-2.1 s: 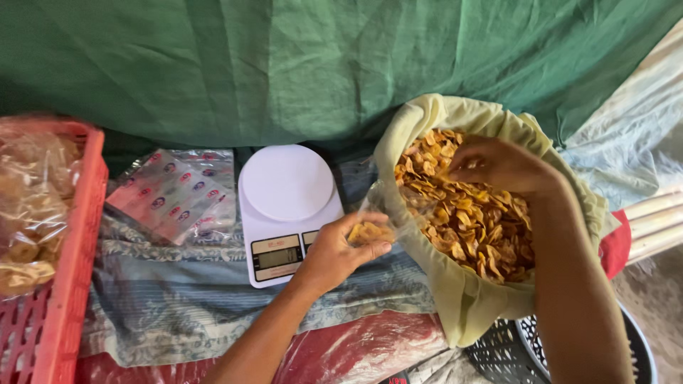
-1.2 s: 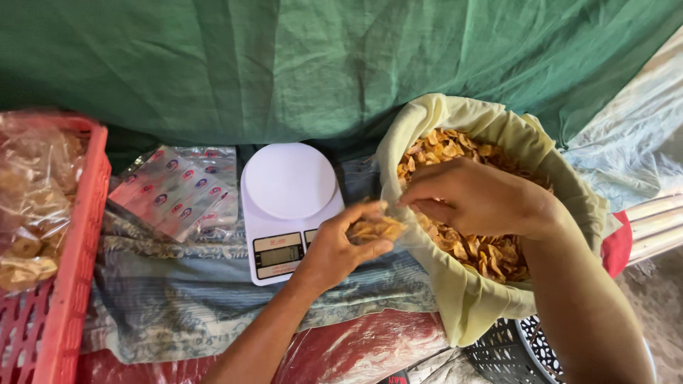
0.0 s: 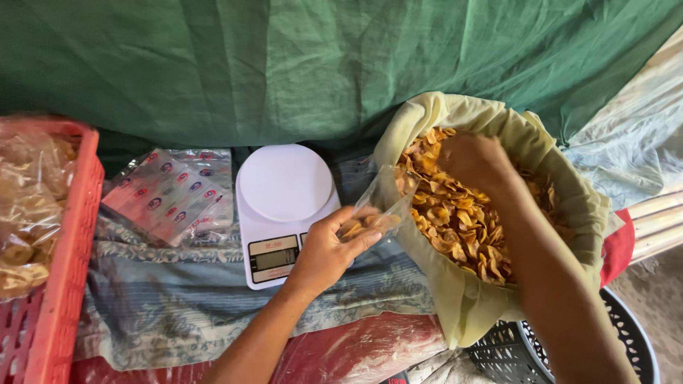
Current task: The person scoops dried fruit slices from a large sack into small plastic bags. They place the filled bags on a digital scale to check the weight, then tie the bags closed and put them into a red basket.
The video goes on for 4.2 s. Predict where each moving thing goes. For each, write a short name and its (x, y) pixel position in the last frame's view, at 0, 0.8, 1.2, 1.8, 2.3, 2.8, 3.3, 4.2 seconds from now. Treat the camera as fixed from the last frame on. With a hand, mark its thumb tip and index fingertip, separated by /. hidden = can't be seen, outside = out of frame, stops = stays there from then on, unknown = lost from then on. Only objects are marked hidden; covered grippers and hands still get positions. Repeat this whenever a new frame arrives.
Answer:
right hand: (438, 168)/(444, 159) (419, 192)/(416, 176) (415, 190)/(413, 169) (422, 202)/(417, 179) (428, 199)/(421, 184) (445, 193)/(443, 176) (466, 183)/(464, 162) (435, 210)/(429, 202)

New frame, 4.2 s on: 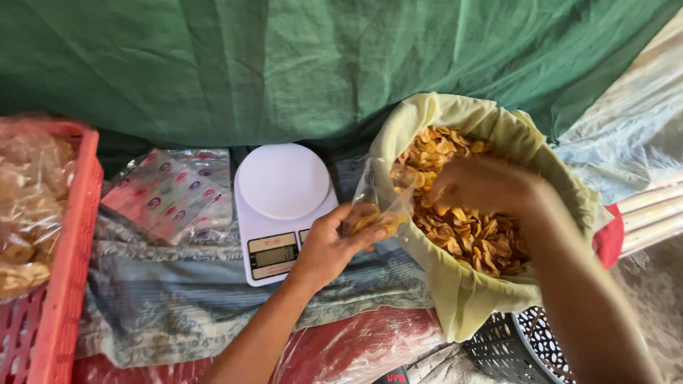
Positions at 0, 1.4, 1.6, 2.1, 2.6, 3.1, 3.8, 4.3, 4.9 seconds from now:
pinch of dried fruit slices: hidden (449, 194) (458, 177) (396, 214) hidden hidden hidden hidden hidden
left hand: (383, 231)/(378, 209) (388, 241)/(383, 214) (385, 239)/(381, 214) (391, 244)/(385, 215) (390, 252)/(379, 200) (386, 240)/(380, 213) (383, 228)/(380, 208) stops
right hand: (435, 204)/(428, 197) (452, 188)/(447, 185) (472, 171)/(460, 158) (404, 213)/(392, 207) (418, 197)/(401, 181) (426, 216)/(413, 193) (437, 204)/(436, 191) (437, 192)/(441, 187) (416, 214)/(421, 198)

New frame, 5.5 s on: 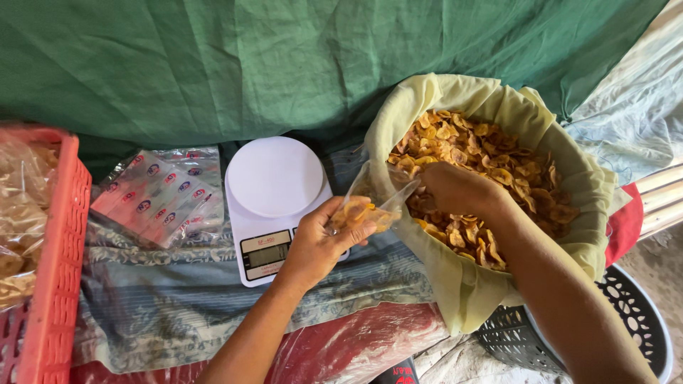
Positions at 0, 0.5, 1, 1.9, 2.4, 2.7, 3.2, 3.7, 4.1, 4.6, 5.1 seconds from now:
clear plastic bag of dried fruit slices: (372, 203) (374, 202) (370, 205) (359, 202) (354, 202) (361, 203) (362, 192) (363, 196) (360, 201) (349, 181) (341, 180)
pinch of dried fruit slices: hidden (432, 189) (415, 172) hidden hidden hidden hidden hidden hidden hidden hidden
pinch of dried fruit slices: hidden hidden hidden hidden hidden hidden hidden (435, 180) (390, 175) hidden hidden
left hand: (371, 226)/(368, 205) (374, 231)/(366, 204) (375, 230)/(370, 203) (375, 238)/(356, 178) (373, 234)/(362, 194) (375, 238)/(366, 200) (368, 226)/(357, 191) (370, 229)/(360, 202) (370, 231)/(359, 201) (356, 216)/(344, 187) (290, 196)/(270, 177)
right hand: (423, 208)/(420, 195) (440, 198)/(432, 180) (434, 181)/(422, 154) (400, 190)/(394, 177) (395, 201)/(388, 184) (390, 201)/(382, 186) (426, 196)/(405, 175) (437, 182)/(434, 172) (415, 180)/(400, 163) (390, 187)/(397, 168) (373, 175)/(376, 159)

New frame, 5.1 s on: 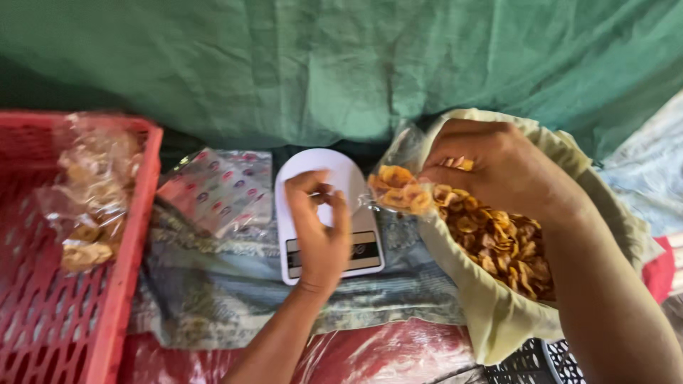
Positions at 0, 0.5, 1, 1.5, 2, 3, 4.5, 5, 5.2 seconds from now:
clear plastic bag of dried fruit slices: (401, 179) (319, 156) (323, 173) (324, 177) (324, 177) (329, 181) (393, 204) (379, 209) (373, 180)
left hand: (340, 194)/(326, 175) (440, 311)/(416, 296) (447, 322)/(420, 304) (446, 316)/(412, 306) (446, 317)/(414, 306) (350, 191)/(304, 161) (383, 205)/(365, 193) (386, 182)/(376, 145) (389, 218)/(375, 160)
right hand: (426, 180)/(430, 166) (355, 185)/(358, 186) (367, 206)/(349, 198) (387, 216)/(372, 201) (390, 186)/(386, 174) (354, 237)/(362, 197) (432, 171)/(425, 159) (395, 204)/(380, 175) (399, 173)/(393, 168)

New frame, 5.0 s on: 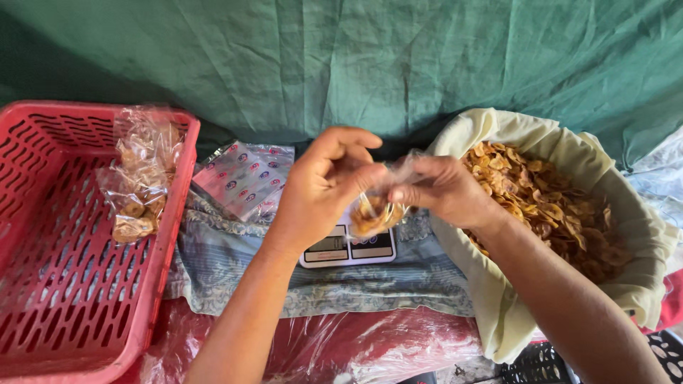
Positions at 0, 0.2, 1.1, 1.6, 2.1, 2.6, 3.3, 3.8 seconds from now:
clear plastic bag of dried fruit slices: (380, 205) (377, 179) (371, 180) (372, 178) (352, 156) (165, 155) (115, 191) (116, 172)
left hand: (381, 177)/(374, 145) (383, 210)/(376, 160) (367, 190)/(366, 178) (365, 192)/(364, 169) (358, 200)/(339, 162) (304, 182)/(300, 182) (277, 179)/(270, 172) (267, 173)/(259, 166)
right hand: (394, 201)/(383, 175) (401, 174)/(396, 170) (395, 182)/(383, 162) (379, 170)/(375, 161) (362, 149)/(355, 143) (167, 144)/(174, 132) (112, 206)/(112, 194) (118, 192)/(118, 177)

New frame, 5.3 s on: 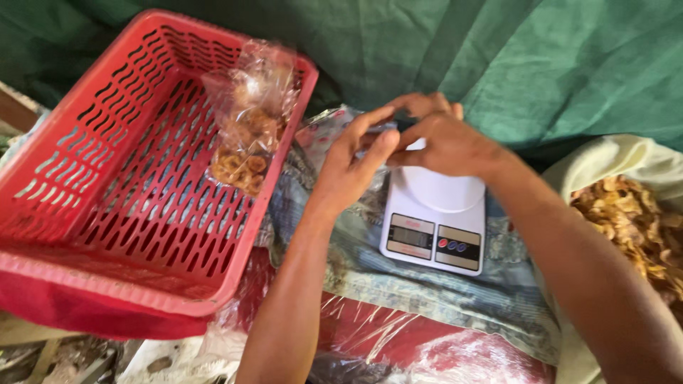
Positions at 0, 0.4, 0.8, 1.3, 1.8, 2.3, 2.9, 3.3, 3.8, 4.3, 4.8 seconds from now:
empty clear plastic bag: hidden (467, 137) (465, 173) (484, 189) (467, 213) (474, 223) (472, 218) (478, 207) (476, 201) (480, 209) (486, 207)
left hand: (395, 141)/(389, 114) (424, 159)/(429, 154) (451, 174)/(450, 168) (474, 177)/(471, 179) (476, 184)/(460, 190) (482, 185)/(465, 192) (478, 195)/(461, 192) (483, 211)/(467, 157) (482, 204)/(474, 201) (484, 195)/(457, 206) (485, 210)/(475, 212)
right hand: (396, 165)/(394, 155) (504, 125)/(495, 129) (524, 158)/(545, 113) (504, 176)/(505, 177) (484, 187)/(483, 192) (485, 183)/(488, 191) (488, 188)/(495, 199) (509, 197)/(513, 167) (497, 197)/(493, 175) (499, 192)/(504, 186) (503, 184)/(505, 180)

